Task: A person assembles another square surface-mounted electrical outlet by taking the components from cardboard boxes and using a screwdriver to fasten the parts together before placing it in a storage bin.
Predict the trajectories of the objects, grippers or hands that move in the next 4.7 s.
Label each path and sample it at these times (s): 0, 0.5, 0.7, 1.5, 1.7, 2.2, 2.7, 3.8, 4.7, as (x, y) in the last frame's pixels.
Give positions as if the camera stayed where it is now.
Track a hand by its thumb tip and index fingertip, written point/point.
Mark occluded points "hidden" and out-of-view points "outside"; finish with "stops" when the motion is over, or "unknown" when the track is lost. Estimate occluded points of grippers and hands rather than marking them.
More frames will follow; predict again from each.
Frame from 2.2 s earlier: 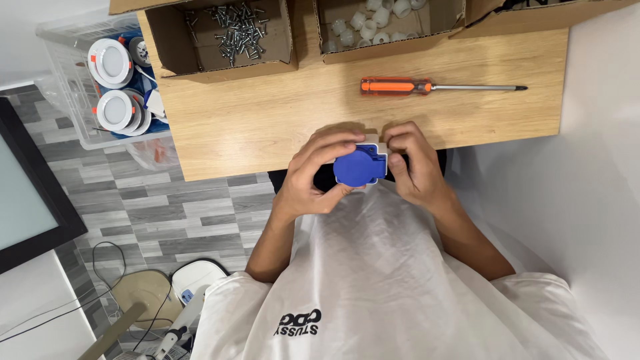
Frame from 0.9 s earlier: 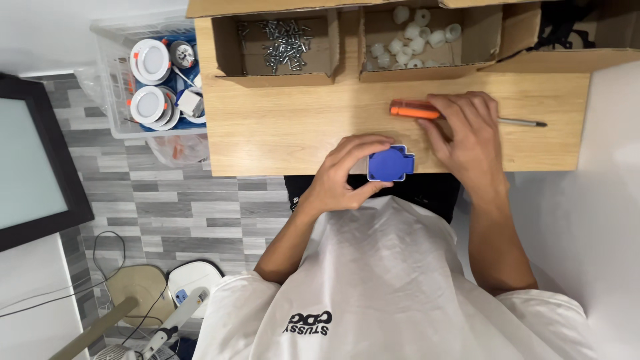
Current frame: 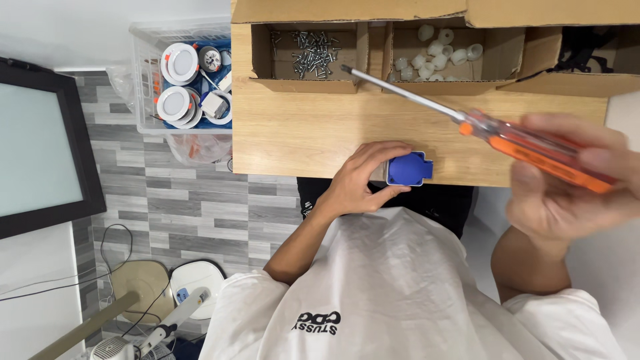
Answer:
orange-handled screwdriver: (478, 124) (404, 83) (387, 72) (381, 66) (386, 66) (466, 79) (507, 117) (522, 140) (523, 138)
small silver screw: hidden hidden hidden hidden hidden (333, 65) (355, 106) (383, 146) (440, 158)
left hand: (410, 190)/(408, 152) (412, 189)/(409, 151) (411, 189)/(408, 152) (412, 189)/(410, 152) (411, 190)/(408, 152) (397, 187)/(391, 144) (362, 130)/(347, 110) (386, 149)/(382, 147) (428, 191)/(411, 158)
right hand: (525, 159)/(594, 155) (436, 107)/(446, 96) (411, 94)/(419, 82) (402, 83)/(408, 71) (409, 82)/(420, 68) (542, 89)/(576, 76) (603, 132)/(628, 114) (633, 150)/(598, 122) (593, 145)/outside

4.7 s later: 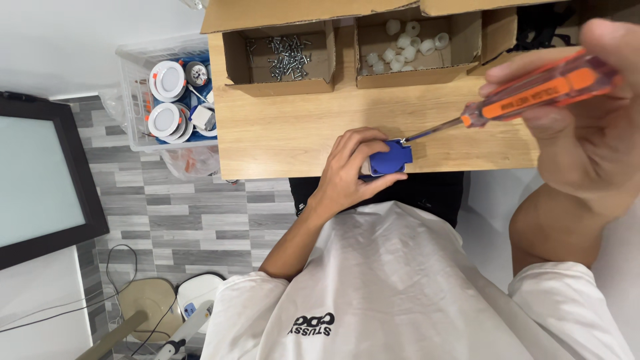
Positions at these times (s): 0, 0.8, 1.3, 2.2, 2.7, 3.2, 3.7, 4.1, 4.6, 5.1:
orange-handled screwdriver: (480, 114) (441, 114) (443, 119) (438, 121) (434, 122) (437, 123) (436, 124) (437, 126) (436, 126) (431, 122)
right hand: (540, 112)/(593, 23) (412, 148)/(448, 59) (459, 127)/(455, 59) (451, 120)/(451, 69) (406, 147)/(438, 76) (426, 137)/(449, 76) (449, 125)/(448, 83) (450, 141)/(456, 71) (462, 136)/(447, 94) (428, 133)/(445, 80)

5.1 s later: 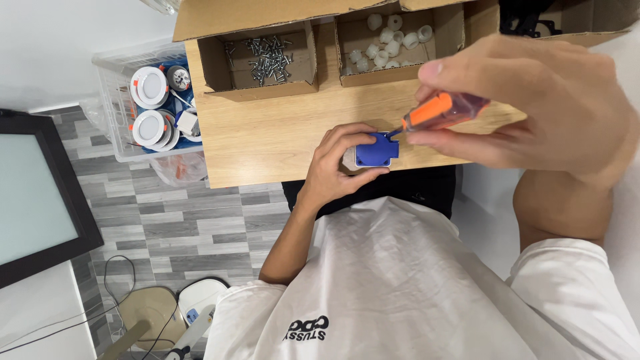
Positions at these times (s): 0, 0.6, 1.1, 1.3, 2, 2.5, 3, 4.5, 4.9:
orange-handled screwdriver: (414, 121) (412, 122) (414, 122) (413, 124) (406, 128) (411, 134) (411, 136) (327, 46) (316, 46)
right hand: (412, 132)/(426, 77) (443, 124)/(410, 86) (377, 135)/(410, 74) (373, 165)/(406, 84) (391, 143)/(399, 99) (362, 130)/(408, 100) (454, 132)/(417, 114) (356, 58)/(378, 38) (336, 59)/(347, 38)

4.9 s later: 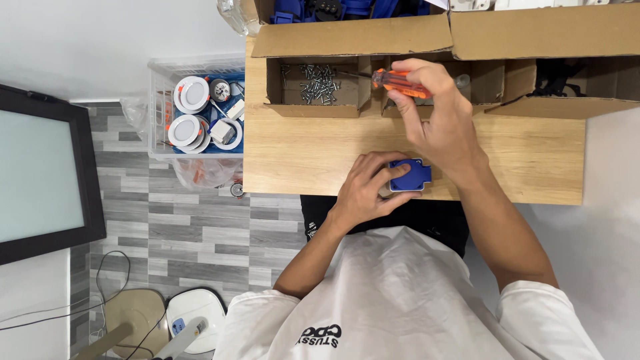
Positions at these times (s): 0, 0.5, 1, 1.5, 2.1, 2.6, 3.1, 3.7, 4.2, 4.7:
orange-handled screwdriver: (381, 79) (396, 82) (435, 105) (465, 155) (468, 175) (485, 190) (517, 220) (502, 184) (482, 191) (481, 195)
small silver screw: hidden hidden (342, 81) (346, 142) (352, 171) (370, 185) (401, 212) (421, 182) stops
left hand: (420, 195)/(406, 167) (418, 195)/(407, 169) (418, 196)/(405, 167) (346, 163)/(339, 146) (361, 174)/(358, 168) (371, 188)/(373, 182) (410, 221)/(403, 202) (411, 181)/(422, 180) stops
right hand: (395, 92)/(410, 76) (413, 96)/(440, 85) (469, 121)/(514, 116) (521, 166)/(557, 155) (519, 182)/(560, 167) (539, 200)/(588, 177) (600, 240)/(580, 204) (562, 199)/(552, 159) (503, 225)/(512, 178) (513, 210)/(479, 177)

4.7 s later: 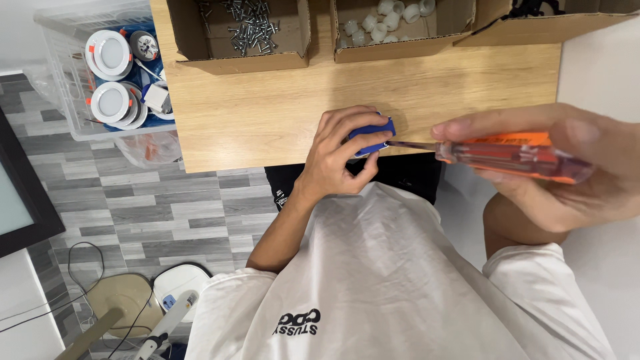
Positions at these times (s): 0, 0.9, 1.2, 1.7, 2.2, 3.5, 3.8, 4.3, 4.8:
orange-handled screwdriver: (454, 153) (446, 161) (447, 157) (444, 158) (442, 151) (439, 156) (439, 169) (432, 152) (434, 154)
right hand: (490, 167)/(451, 133) (476, 185)/(497, 171) (448, 177)/(492, 126) (410, 221)/(511, 152) (432, 182)/(479, 126) (426, 175)/(463, 147) (489, 196)/(463, 177) (389, 187)/(449, 138) (423, 176)/(449, 146)

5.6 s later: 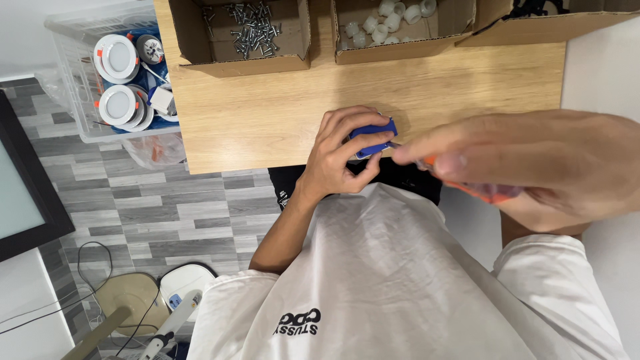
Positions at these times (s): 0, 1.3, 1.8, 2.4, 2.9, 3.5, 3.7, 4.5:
orange-handled screwdriver: (430, 161) (440, 140) (453, 114) (321, 6) (315, 2) (443, 56) (475, 81) (469, 122)
small silver screw: (389, 144) (394, 135) (387, 118) stops
small silver screw: hidden hidden hidden hidden hidden (297, 57) (311, 83) (320, 139)
left hand: (381, 147)/(390, 137) (392, 165)/(390, 125) (394, 150)/(379, 113) (396, 150)/(383, 113) (397, 151)/(382, 111) (346, 140)/(335, 108) (310, 123)/(296, 106) (330, 141)/(317, 139)
right hand: (469, 173)/(436, 165) (490, 111)/(458, 128) (473, 118)/(473, 84) (349, 27)/outside (339, 18)/outside (507, 63)/(590, 44) (554, 89)/(624, 48) (547, 125)/(602, 90)

